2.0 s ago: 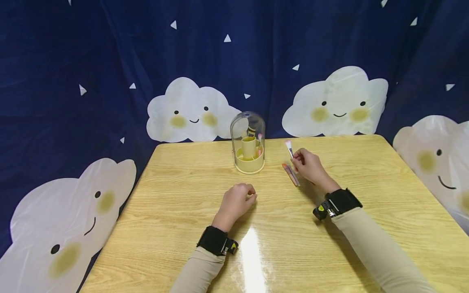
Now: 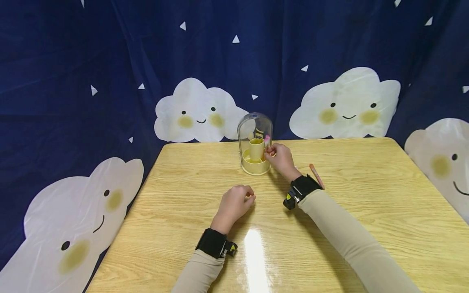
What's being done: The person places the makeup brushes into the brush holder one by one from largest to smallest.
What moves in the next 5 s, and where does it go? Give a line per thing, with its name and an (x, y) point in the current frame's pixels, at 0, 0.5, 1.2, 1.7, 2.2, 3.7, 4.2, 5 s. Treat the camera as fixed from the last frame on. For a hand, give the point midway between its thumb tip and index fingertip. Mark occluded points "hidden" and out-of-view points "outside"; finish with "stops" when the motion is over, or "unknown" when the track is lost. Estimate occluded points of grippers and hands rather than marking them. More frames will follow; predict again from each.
slim rose-gold makeup brush: (317, 175) (317, 175) (317, 175) (317, 175) (317, 175) (317, 175) (318, 172) (306, 164)
left hand: (256, 197) (256, 197) (257, 195) (254, 169) (256, 170) (261, 172) (261, 172) (265, 169)
right hand: (270, 153) (269, 154) (267, 162) (269, 163) (272, 162) (282, 161) (320, 178) (307, 173)

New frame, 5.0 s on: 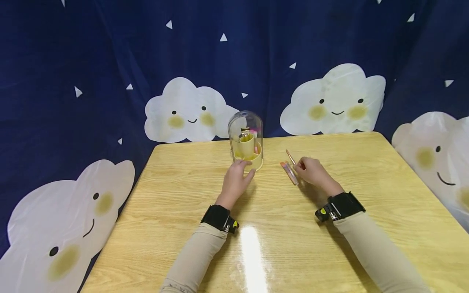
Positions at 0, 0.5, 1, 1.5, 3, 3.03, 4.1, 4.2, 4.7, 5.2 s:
slim rose-gold makeup brush: (293, 160) (263, 161) (253, 146) (254, 149) stops
left hand: (256, 167) (266, 161) (256, 143) (258, 150) (258, 152) (258, 152) (258, 159) (259, 159) (261, 156) (262, 155)
right hand: (297, 169) (270, 172) (274, 171) (282, 174) (283, 180) stops

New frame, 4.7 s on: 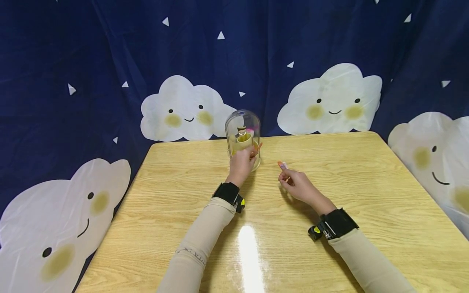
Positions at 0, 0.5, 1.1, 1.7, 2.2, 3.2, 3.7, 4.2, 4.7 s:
left hand: (258, 155) (259, 155) (259, 155) (259, 155) (260, 152) (254, 161) (253, 161) (252, 163) (261, 169)
right hand: (282, 181) (282, 182) (282, 183) (282, 183) (283, 184) (284, 183) (289, 177) (288, 174) (281, 172)

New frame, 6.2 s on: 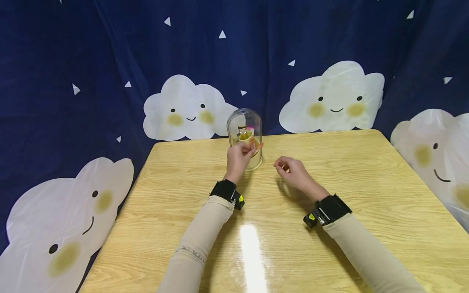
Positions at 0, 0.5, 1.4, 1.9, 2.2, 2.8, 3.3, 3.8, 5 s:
left hand: (255, 150) (255, 154) (257, 153) (257, 153) (258, 155) (250, 159) (250, 161) (252, 161) (248, 164)
right hand: (277, 167) (266, 153) (262, 150) (261, 150) (260, 150) (260, 148) (260, 146) (261, 145) (264, 156)

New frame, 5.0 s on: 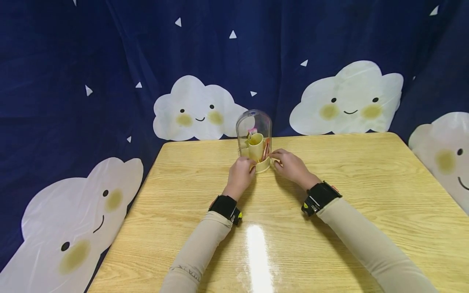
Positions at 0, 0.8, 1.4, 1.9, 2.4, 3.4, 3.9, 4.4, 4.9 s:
thin pale pink makeup brush: hidden (302, 175) (302, 174) (289, 164) (263, 151) (264, 154) (265, 154) (263, 151) (263, 150)
right hand: (274, 159) (292, 152) (303, 179) (292, 167) (266, 153) stops

